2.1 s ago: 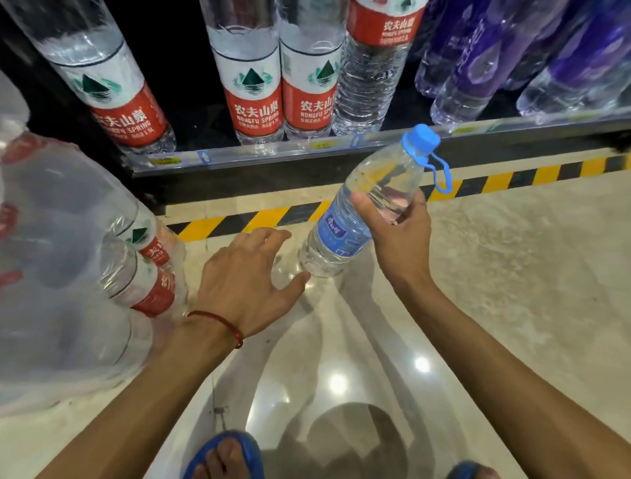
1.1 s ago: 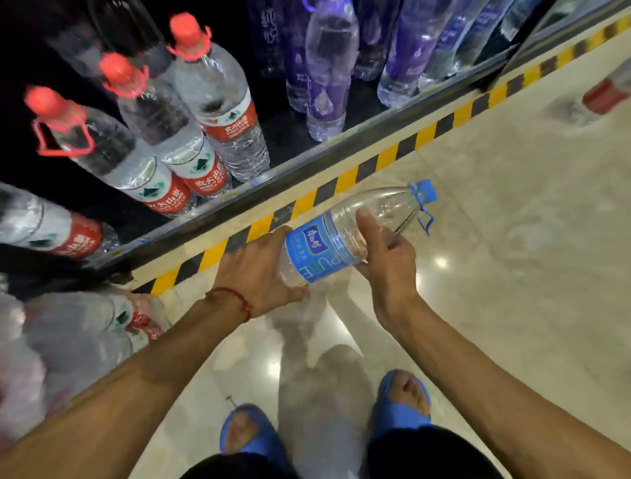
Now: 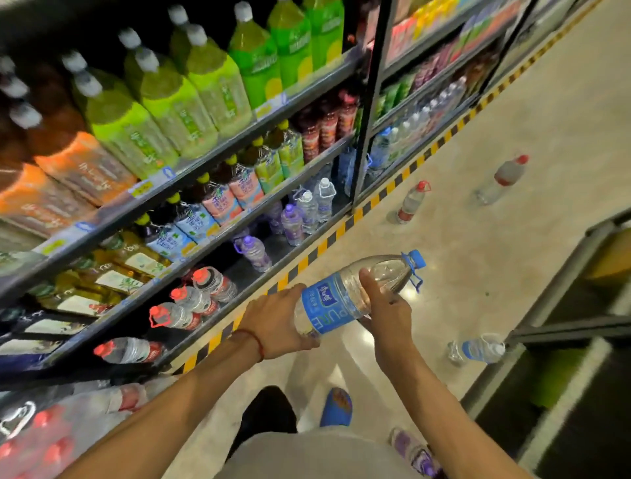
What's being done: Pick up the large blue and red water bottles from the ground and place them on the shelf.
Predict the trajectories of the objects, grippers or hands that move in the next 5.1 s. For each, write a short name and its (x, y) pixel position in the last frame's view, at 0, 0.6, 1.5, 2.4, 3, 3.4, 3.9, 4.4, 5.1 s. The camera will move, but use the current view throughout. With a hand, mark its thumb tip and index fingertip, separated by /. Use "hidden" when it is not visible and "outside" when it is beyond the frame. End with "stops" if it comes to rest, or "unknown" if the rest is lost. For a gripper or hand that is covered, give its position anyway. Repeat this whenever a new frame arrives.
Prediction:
large water bottle with blue cap and blue label: (353, 293) (431, 181) (492, 75) (442, 118) (394, 146) (387, 147) (377, 151) (369, 154) (369, 159)
left hand: (324, 340)/(312, 295) (400, 206)/(393, 175) (490, 95)/(459, 79) (448, 134)/(418, 122) (400, 170)/(380, 160) (392, 176)/(377, 165) (385, 175)/(371, 165) (381, 175)/(368, 168) (378, 178)/(362, 174)
right hand: (361, 273)/(359, 280) (447, 149)/(440, 160) (514, 32)/(503, 59) (450, 97)/(451, 102) (402, 144)/(400, 143) (399, 157)/(399, 150) (395, 161)/(390, 148) (387, 164)/(383, 149) (385, 169)/(382, 153)

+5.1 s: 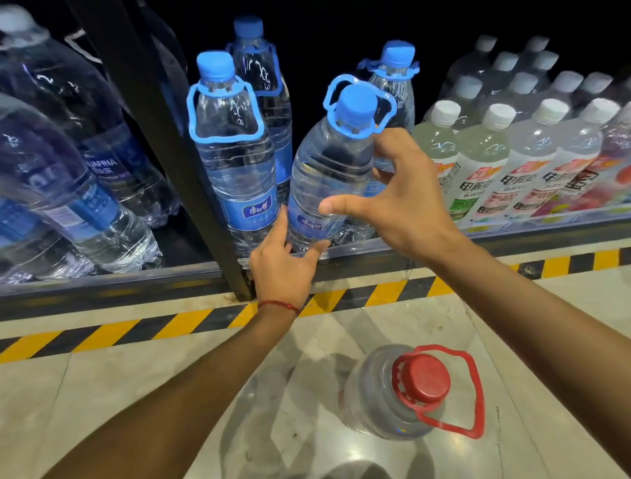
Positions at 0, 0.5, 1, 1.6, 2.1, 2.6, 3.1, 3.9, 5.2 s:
large water bottle with blue cap and blue label: (330, 173) (318, 159) (317, 160) (310, 151) (312, 166) stops
large water bottle with red cap and red-white label: (392, 393) (392, 393) (392, 393) (392, 393) (392, 393) (392, 393) (392, 393) (394, 387) (502, 439)
left hand: (327, 241)/(286, 204) (319, 229)/(281, 209) (319, 226)/(283, 206) (306, 216)/(279, 198) (312, 233)/(293, 199) (312, 293)/(310, 248) (318, 337)/(332, 292) (326, 381)/(340, 332) (411, 456)/(414, 376)
right hand: (317, 202)/(343, 141) (297, 182)/(325, 123) (304, 183)/(338, 125) (303, 156)/(337, 106) (335, 183)/(337, 156) (417, 233)/(429, 216) (436, 320)/(477, 308) (359, 403)/(430, 379) (591, 450)/(529, 469)

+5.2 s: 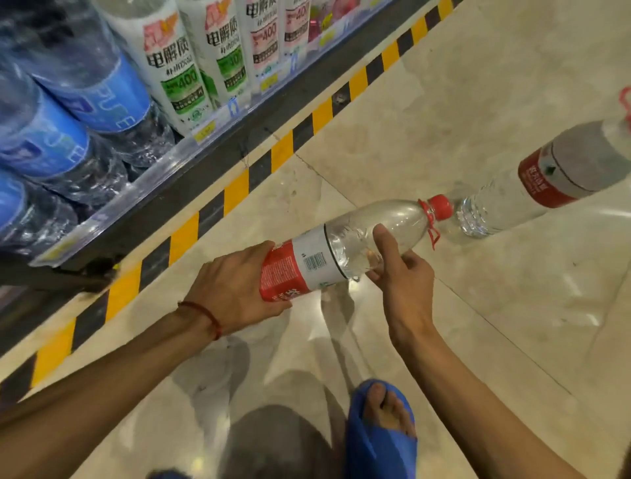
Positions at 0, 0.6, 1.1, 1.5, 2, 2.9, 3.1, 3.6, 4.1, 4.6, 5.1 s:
large water bottle with red cap and red-white label: (350, 247) hidden hidden hidden hidden hidden hidden hidden hidden outside hidden

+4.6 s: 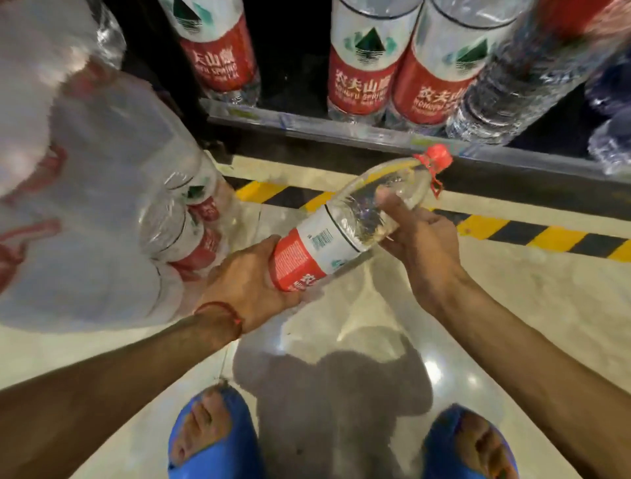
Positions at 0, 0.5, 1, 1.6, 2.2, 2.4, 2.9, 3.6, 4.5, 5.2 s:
large water bottle with red cap and red-white label: (353, 221) (327, 161) outside outside outside outside outside outside outside outside
left hand: (320, 299)/(292, 244) (315, 260)/(283, 198) (304, 143)/(245, 68) (315, 68)/(256, 9) (300, 73)/(258, 66) (304, 79)/(251, 58) (252, 52)/(253, 52) (307, 88)/(253, 57) (332, 99)/(312, 40) unknown
right hand: (377, 194)/(375, 211) (344, 146)/(359, 124) outside outside outside outside outside outside (422, 94)/(454, 85) unknown

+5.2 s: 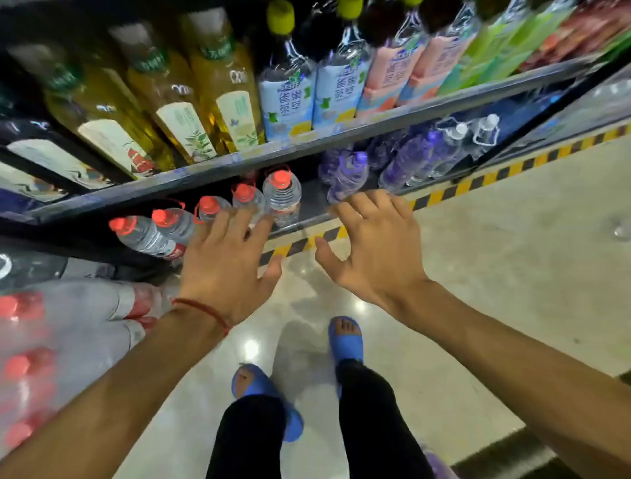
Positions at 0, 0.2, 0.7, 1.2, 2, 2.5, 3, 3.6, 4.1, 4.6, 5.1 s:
water bottle with purple cap and purple label: (437, 464) (437, 464) (437, 464) (437, 464) (437, 464) (437, 464) (437, 464) outside outside outside outside
left hand: (275, 257)/(259, 223) (304, 277)/(293, 225) outside/(466, 436) outside outside outside (479, 465)/(493, 473) (446, 445)/(465, 470) (424, 463)/outside (398, 475)/outside (445, 439)/(466, 452)
right hand: (322, 238)/(340, 222) (372, 255)/(398, 237) outside outside outside outside outside outside outside outside outside

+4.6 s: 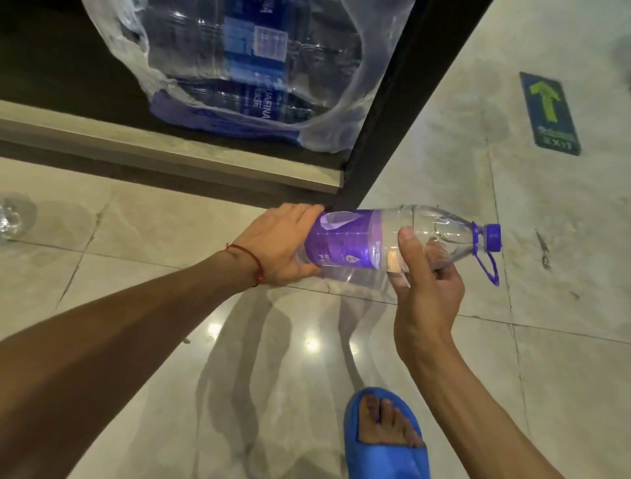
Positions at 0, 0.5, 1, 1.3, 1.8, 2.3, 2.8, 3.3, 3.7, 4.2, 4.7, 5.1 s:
water bottle with purple cap and purple label: (392, 238) (247, 238) outside outside hidden hidden hidden hidden hidden hidden hidden hidden
left hand: (331, 271)/(324, 209) (188, 304)/(169, 239) outside outside unknown
right hand: (405, 237)/(418, 228) (237, 237)/(268, 212) outside unknown

